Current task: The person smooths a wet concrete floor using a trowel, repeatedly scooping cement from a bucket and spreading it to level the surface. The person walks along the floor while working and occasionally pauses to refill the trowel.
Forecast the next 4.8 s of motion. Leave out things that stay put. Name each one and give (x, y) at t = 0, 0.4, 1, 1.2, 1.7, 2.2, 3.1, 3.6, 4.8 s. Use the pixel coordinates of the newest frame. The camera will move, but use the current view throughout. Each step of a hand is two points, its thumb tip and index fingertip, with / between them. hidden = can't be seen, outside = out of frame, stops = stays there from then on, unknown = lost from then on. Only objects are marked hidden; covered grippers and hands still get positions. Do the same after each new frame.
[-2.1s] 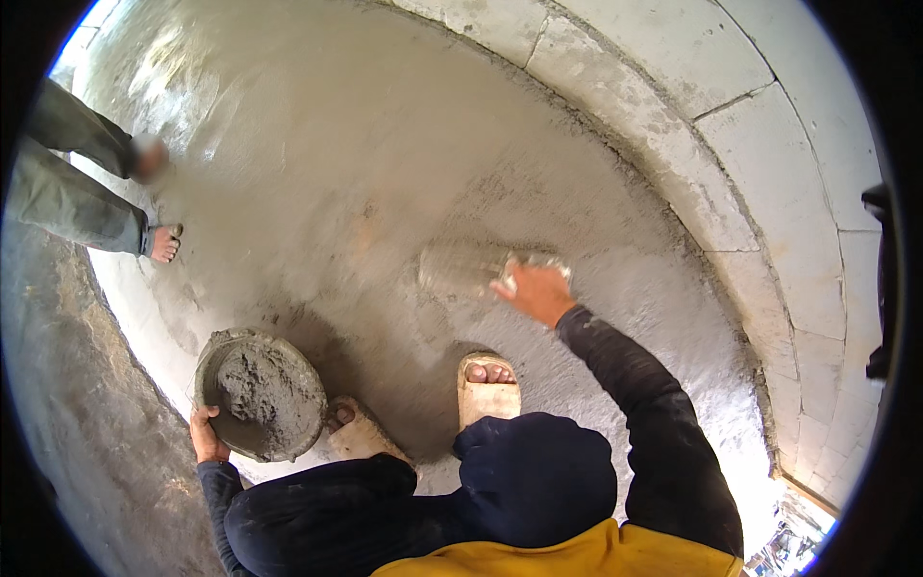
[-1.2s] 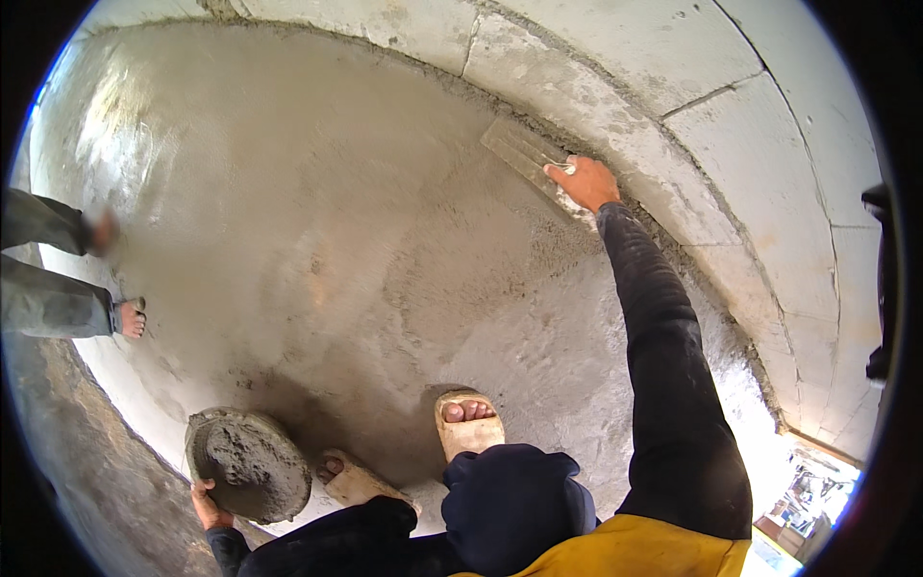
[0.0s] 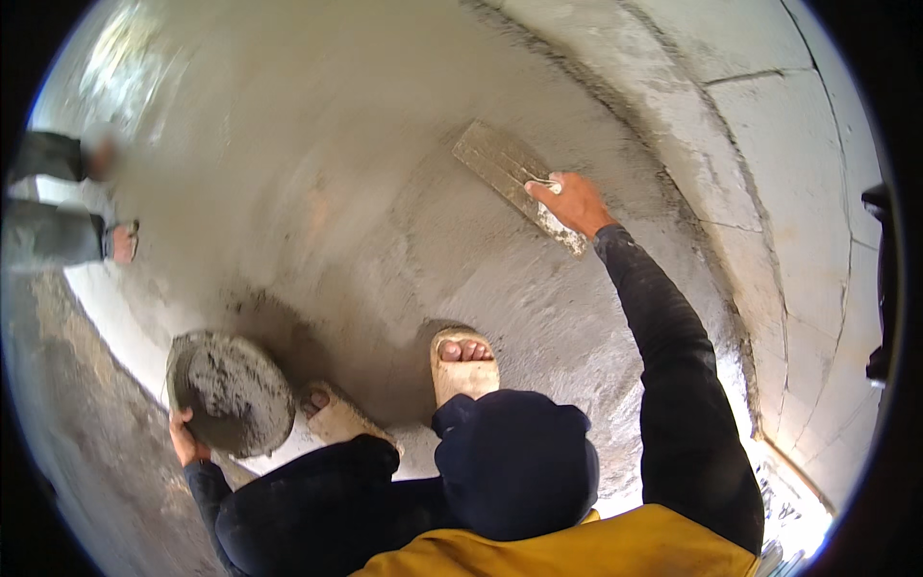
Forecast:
rectangular finishing trowel: (519, 185) (434, 271) (467, 184) (384, 244) (420, 138) (516, 228) (355, 294) (342, 177) (527, 195)
bucket of wet cement: (231, 394) (235, 384) (242, 384) (242, 384) (242, 384) (246, 394) (254, 389) (252, 395) (241, 387)
left hand: (186, 412)/(188, 396) (188, 405)/(190, 390) (196, 410)/(196, 393) (197, 410)/(197, 393) (201, 410)/(199, 394) (210, 422)/(213, 403) (218, 418)/(219, 403) (216, 421)/(215, 406) (212, 414)/(214, 403)
right hand: (532, 189)/(557, 180) (458, 282)/(481, 260) (466, 174)/(500, 169) (389, 265)/(418, 251) (437, 143)/(470, 126) (530, 224)/(529, 238) (363, 305)/(385, 277) (362, 179)/(379, 151) (523, 195)/(552, 192)

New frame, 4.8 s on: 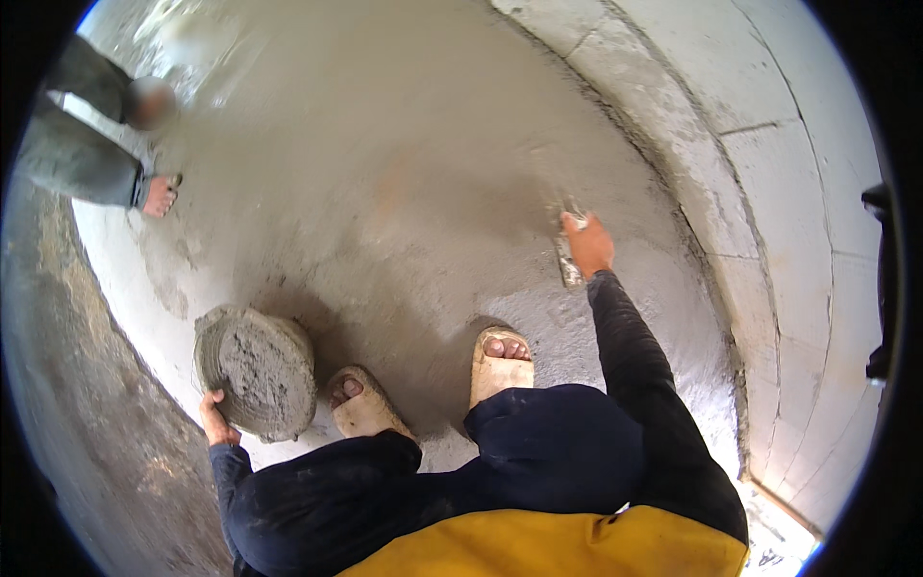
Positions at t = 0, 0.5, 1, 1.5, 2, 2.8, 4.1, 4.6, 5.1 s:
rectangular finishing trowel: (565, 219) (550, 234) (588, 190) (524, 210) (619, 211) (453, 107) (473, 50) (403, 121) (471, 34)
bucket of wet cement: (255, 372) (243, 374) (240, 381) (244, 385) (249, 387) (260, 392) (268, 402) stops
left hand: (219, 394)/(222, 384) (214, 392)/(220, 383) (187, 382)/(207, 374) (183, 388)/(205, 377) (187, 390)/(209, 383) (195, 395)/(216, 386) (193, 401)/(218, 393) (191, 404)/(212, 395) (196, 404)/(213, 401)
right hand: (564, 218)/(586, 220) (569, 233)/(586, 231) (599, 185)/(612, 185) (522, 212)/(538, 206) (620, 205)/(638, 216) (451, 106)/(471, 97) (470, 36)/(492, 36) (418, 104)/(430, 94) (468, 24)/(496, 18)

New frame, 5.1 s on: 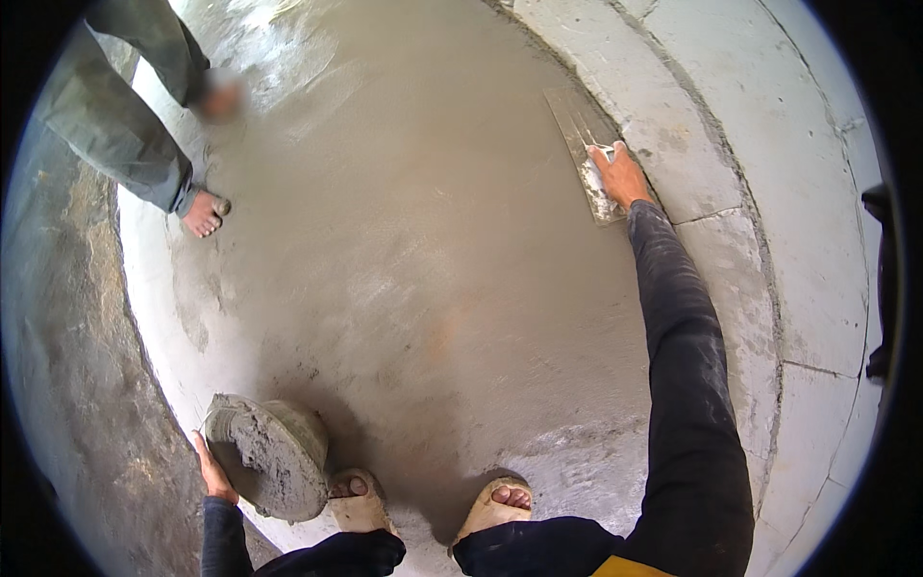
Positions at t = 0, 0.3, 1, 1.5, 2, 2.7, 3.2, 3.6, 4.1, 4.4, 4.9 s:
rectangular finishing trowel: (586, 156) (492, 202) (624, 211) (481, 277) (498, 205) (508, 367) (466, 432) (494, 440) outside outside outside
bucket of wet cement: (265, 456) (266, 455) (259, 450) (264, 445) (274, 441) (268, 429) (261, 425) (261, 431) (296, 485) outside outside
left hand: (194, 436)/(210, 430) (194, 435)/(211, 428) (191, 430)/(208, 425) (195, 428)/(210, 423) (200, 426)/(224, 420) (198, 421)/(216, 412) (184, 427)/(189, 413) (189, 425)/(190, 412) (266, 496)/(275, 488) outside outside
right hand: (589, 146)/(616, 143) (503, 215)/(527, 191) (636, 216)/(654, 213) (486, 287)/(509, 267) (485, 211)/(513, 206) (524, 397)/(541, 373) (471, 437)/(487, 423) (501, 477)/(523, 464) outside outside outside

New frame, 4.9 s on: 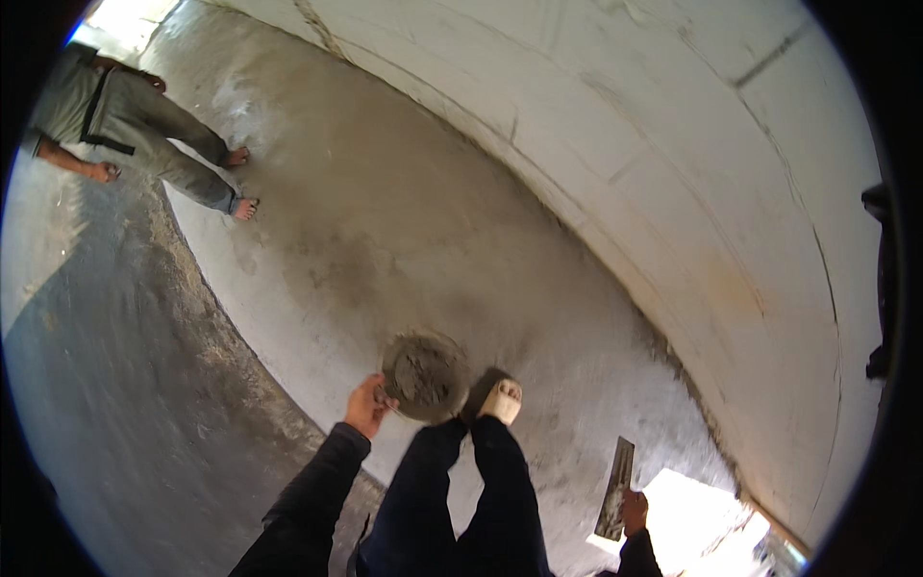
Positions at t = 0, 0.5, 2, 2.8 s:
rectangular finishing trowel: (617, 489) (578, 328) (467, 189) (412, 284)
bucket of wet cement: (424, 376) (392, 356) (371, 380) (387, 328)
left hand: (378, 375)/(382, 381) (376, 373)/(377, 374) (338, 386)/(344, 383) (367, 339)/(359, 333)
right hand: (624, 490)/(625, 498) (579, 336)/(593, 334) (466, 187)/(480, 186) (421, 300)/(422, 287)

